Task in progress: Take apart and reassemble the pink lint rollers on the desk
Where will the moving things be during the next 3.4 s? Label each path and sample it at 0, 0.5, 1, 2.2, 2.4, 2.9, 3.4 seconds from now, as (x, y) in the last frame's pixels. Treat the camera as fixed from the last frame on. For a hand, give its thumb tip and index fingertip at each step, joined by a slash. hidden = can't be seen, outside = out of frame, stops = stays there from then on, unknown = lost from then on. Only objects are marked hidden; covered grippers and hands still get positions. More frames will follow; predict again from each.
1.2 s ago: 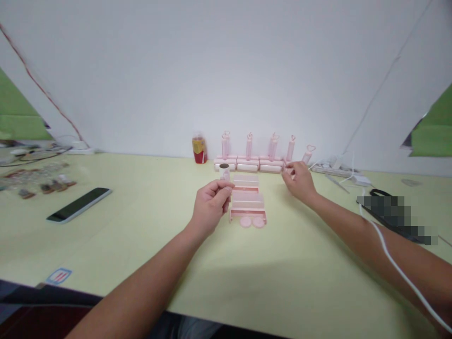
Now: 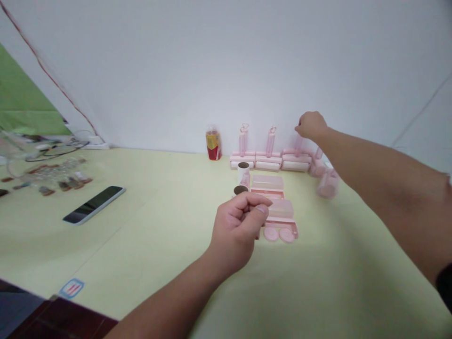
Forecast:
pink lint roller with heart handle: (328, 182) (328, 182) (328, 182) (328, 182) (328, 182) (328, 182) (337, 175)
pink lint roller with heart handle: (301, 142) (304, 125) (284, 134) (277, 136) (274, 150) (269, 161) (269, 162)
left hand: (266, 209)/(269, 209) (268, 209)/(272, 209) (263, 208)/(269, 208) (244, 136)/(239, 136) (242, 143)/(238, 143) (241, 153)/(237, 154) (229, 156)/(228, 160)

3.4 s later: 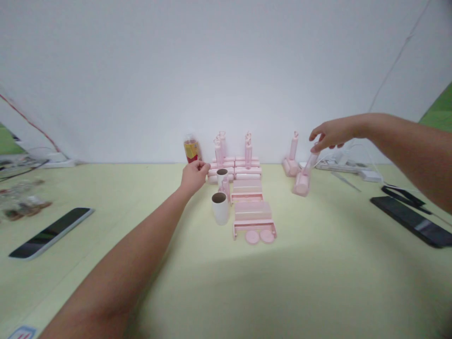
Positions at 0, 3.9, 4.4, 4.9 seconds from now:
pink lint roller with heart handle: (304, 176) (290, 160) (294, 160) (294, 160)
left hand: (209, 165)/(208, 169) (209, 195)/(209, 199) (197, 173)/(198, 178) (221, 183)/(220, 187)
right hand: (313, 148)/(312, 141) (296, 141)/(298, 127) (290, 192)/(287, 179) (292, 216)/(287, 208)

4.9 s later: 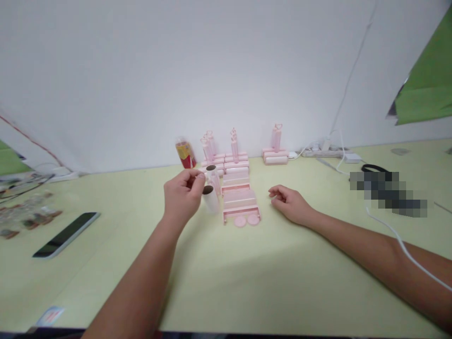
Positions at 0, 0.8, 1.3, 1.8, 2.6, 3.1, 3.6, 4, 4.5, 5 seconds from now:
white adhesive paper roll: (211, 200) (211, 200) (263, 213) (280, 210) (277, 225) (278, 231) (278, 235) (280, 226) (288, 228) (289, 221)
round pink end cap: (253, 219) (253, 219) (254, 221) (255, 223) (249, 209) (262, 215) (262, 218) (267, 204) (276, 205) hidden
left hand: (203, 178)/(204, 181) (216, 200)/(209, 197) (264, 215)/(252, 206) (257, 231)/(251, 235) (256, 212)/(248, 204) (267, 224)/(257, 217) (273, 238)/(267, 213) (267, 225)/(240, 183) (260, 222)/(262, 201) (248, 227)/(246, 221)
right hand: (274, 202)/(269, 195) (265, 223)/(257, 217) (270, 231)/(265, 209) (285, 223)/(280, 207) (287, 240)/(276, 222) (286, 246)/(275, 226) (286, 250)/(275, 218) (289, 237)/(279, 211) (292, 233)/(283, 201) (292, 223)/(288, 200)

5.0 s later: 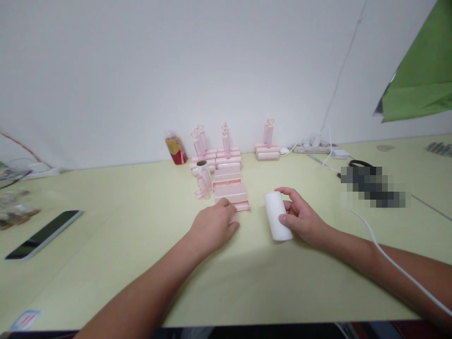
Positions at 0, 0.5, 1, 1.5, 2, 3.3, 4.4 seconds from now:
white adhesive paper roll: (278, 216) (280, 212) (279, 215) (273, 210) (270, 208) (267, 205) (272, 196)
round pink end cap: hidden hidden (241, 232) (242, 233) (246, 215) (247, 207) (254, 193)
left hand: (237, 222)/(236, 216) (239, 234)/(238, 238) (240, 235)/(238, 232) (244, 237)/(239, 237) (246, 223)/(247, 216) (248, 215)/(242, 220) (257, 225)/(249, 188)
right hand: (280, 218)/(277, 195) (281, 207)/(279, 197) (283, 197)/(285, 203) (283, 198)/(285, 202) (283, 197)/(284, 201) (282, 200)/(279, 206) (288, 193)/(283, 197)

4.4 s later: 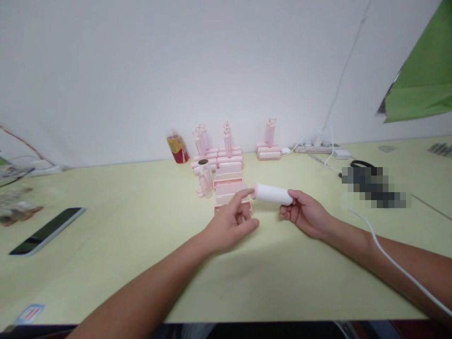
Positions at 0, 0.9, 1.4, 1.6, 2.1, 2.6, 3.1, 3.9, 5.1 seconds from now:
white adhesive paper roll: (273, 195) (274, 191) (275, 196) (280, 206) (279, 203) (272, 209) (261, 219) (258, 230) (275, 236)
round pink end cap: (255, 192) (255, 187) (257, 196) (272, 219) (269, 215) (261, 220) (247, 230) (245, 249) hidden
pink lint roller frame: (220, 208) (220, 208) (238, 206) (238, 209) (236, 227) (235, 225) (235, 223) hidden (268, 217)
left hand: (258, 224)/(250, 187) (254, 223)/(249, 187) (236, 208)/(237, 200) (236, 217)/(235, 204) (237, 227)/(229, 233) (238, 212)/(238, 210) (243, 208)/(242, 205) unknown
right hand: (289, 192)/(284, 196) (290, 191)/(286, 194) (290, 191)/(287, 193) (290, 190)/(288, 192) (290, 188)/(288, 191) (286, 193)/(283, 197) (278, 207)/(274, 205) (272, 215)/(268, 212) (281, 212)/(254, 229)

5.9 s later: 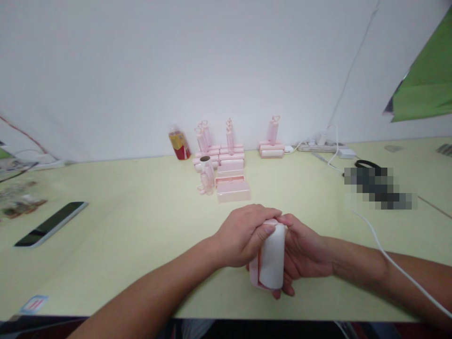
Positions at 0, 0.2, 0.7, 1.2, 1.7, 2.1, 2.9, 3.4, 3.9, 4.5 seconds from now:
white adhesive paper roll: (273, 255) (272, 256) (280, 259) (278, 264) (278, 261) (279, 266) (269, 247) (269, 241) (268, 239) (275, 217)
pink lint roller frame: (254, 262) (253, 263) (262, 267) (259, 270) (260, 255) (261, 261) (254, 250) (256, 246) (256, 243) (265, 223)
left hand: (273, 229)/(285, 219) (273, 229)/(285, 222) (274, 230)/(286, 223) (277, 228)/(279, 228) (278, 239)/(283, 208) (287, 251)/(286, 231) (262, 208)/(267, 224) (261, 214)/(269, 221) (259, 208)/(266, 218) (261, 207)/(264, 199)
right hand: (273, 218)/(253, 263) (274, 218)/(253, 262) (280, 216)/(254, 264) (279, 222)/(256, 262) (279, 216)/(251, 251) (280, 219)/(248, 248) (269, 257)/(258, 256) (264, 258)/(260, 245) (265, 255)/(260, 239) (272, 220)/(267, 208)

